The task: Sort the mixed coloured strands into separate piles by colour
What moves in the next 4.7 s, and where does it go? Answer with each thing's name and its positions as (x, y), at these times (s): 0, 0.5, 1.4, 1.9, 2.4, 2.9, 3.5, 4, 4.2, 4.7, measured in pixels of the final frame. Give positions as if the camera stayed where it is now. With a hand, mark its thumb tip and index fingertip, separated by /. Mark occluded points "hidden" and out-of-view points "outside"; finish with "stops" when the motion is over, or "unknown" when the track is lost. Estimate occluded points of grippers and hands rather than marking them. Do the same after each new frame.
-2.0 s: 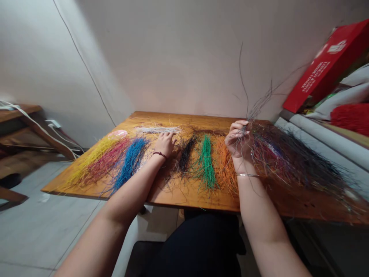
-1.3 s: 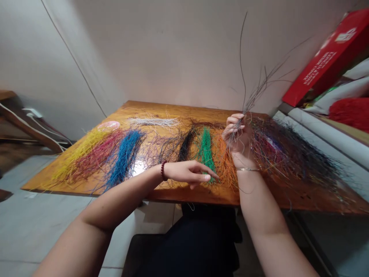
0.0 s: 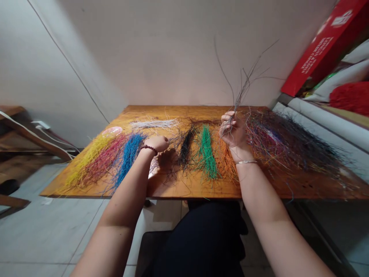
left hand: (168, 145)/(166, 149) (175, 138)/(166, 144) (165, 210)/(160, 207) (171, 217)/(169, 230) (179, 216)/(177, 232) (126, 244)/outside (141, 205)/(134, 216) (157, 132)/(151, 135) (164, 132)/(159, 133) (179, 123)/(170, 120)

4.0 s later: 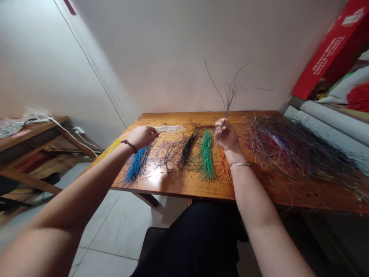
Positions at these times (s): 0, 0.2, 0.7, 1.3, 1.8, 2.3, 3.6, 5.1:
bunch of mixed dark strands: (227, 109) (226, 109) (225, 111) (221, 112) (223, 111) (220, 114) (195, 128) (246, 105)
left hand: (160, 135)/(155, 138) (168, 136)/(164, 137) (177, 128)/(170, 125) (233, 166)/(234, 166) (165, 147)/(172, 147) (167, 147)/(162, 154) (191, 132)/(189, 126) (183, 104)/(176, 101)
right hand: (223, 120)/(225, 121) (223, 121)/(225, 120) (221, 121)/(223, 121) (221, 118)/(214, 119) (220, 121)/(220, 122) (218, 122)/(218, 122) (199, 131)/(202, 131) (243, 113)/(244, 113)

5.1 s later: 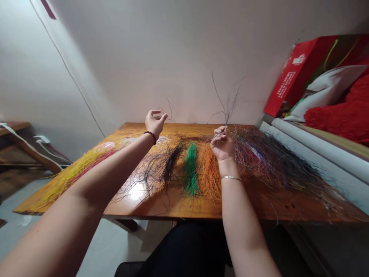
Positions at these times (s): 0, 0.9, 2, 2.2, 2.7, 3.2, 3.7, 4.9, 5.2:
bunch of mixed dark strands: (227, 120) (218, 121) (195, 128) (200, 126) (211, 124) (227, 121) (227, 124) (227, 126) (223, 127)
single brown strand: (170, 107) (199, 119) hidden hidden hidden hidden hidden hidden hidden
left hand: (167, 116)/(161, 113) (192, 125)/(190, 127) (183, 141)/(182, 142) (174, 137)/(175, 140) (151, 129)/(153, 131) (163, 119)/(164, 121) (185, 127)/(185, 127) (185, 122)/(186, 126) (197, 127)/(197, 127)
right hand: (224, 128)/(225, 127) (214, 130)/(215, 130) (194, 137)/(194, 137) (198, 135)/(198, 137) (208, 131)/(208, 132) (224, 129)/(225, 130) (223, 133)/(224, 135) (227, 138)/(224, 140) (223, 137)/(219, 140)

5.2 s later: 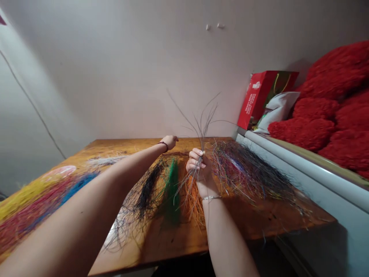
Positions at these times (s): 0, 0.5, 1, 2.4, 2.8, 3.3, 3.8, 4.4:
bunch of mixed dark strands: (202, 142) (181, 146) (157, 157) (155, 159) (154, 160) (152, 159) (156, 158) (157, 158)
left hand: (178, 142)/(178, 142) (174, 147)/(176, 146) (160, 160)/(168, 159) (157, 160)/(165, 163) (158, 161)/(162, 165) (156, 158)/(158, 163) (159, 161)/(162, 167) (161, 163)/(164, 169)
right hand: (203, 153)/(200, 156) (183, 155)/(182, 157) (156, 168)/(157, 167) (156, 168)/(157, 167) (156, 167)/(158, 168) (157, 166)/(160, 167) (162, 159)/(163, 157) (160, 161)/(164, 161)

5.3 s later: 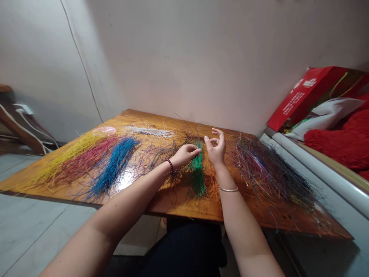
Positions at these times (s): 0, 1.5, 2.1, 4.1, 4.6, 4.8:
bunch of mixed dark strands: (196, 144) (186, 140) (194, 137) (179, 130) (175, 130) (175, 131)
left hand: (204, 150)/(199, 157) (193, 144)/(189, 151) (200, 142)/(196, 148) (184, 132)/(184, 140) (178, 131)/(182, 137) (179, 131)/(182, 137)
right hand: (206, 137)/(212, 131) (237, 132)/(232, 133) (202, 138)/(200, 138) unknown

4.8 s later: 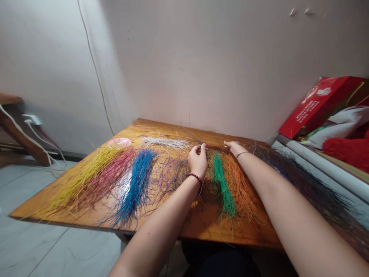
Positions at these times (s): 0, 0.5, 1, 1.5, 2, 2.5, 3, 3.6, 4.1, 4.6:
bunch of mixed dark strands: (199, 145) (216, 148) (224, 152) (224, 153) (224, 153) (223, 155) (224, 159) (221, 158) (222, 152) (222, 153)
left hand: (205, 144)/(206, 150) (222, 156)/(220, 162) (225, 163)/(221, 166) (224, 163)/(220, 166) (224, 163)/(219, 168) (224, 163)/(220, 167) (225, 165)/(221, 168) (226, 164)/(220, 170) (226, 157)/(225, 162) (226, 157)/(224, 163)

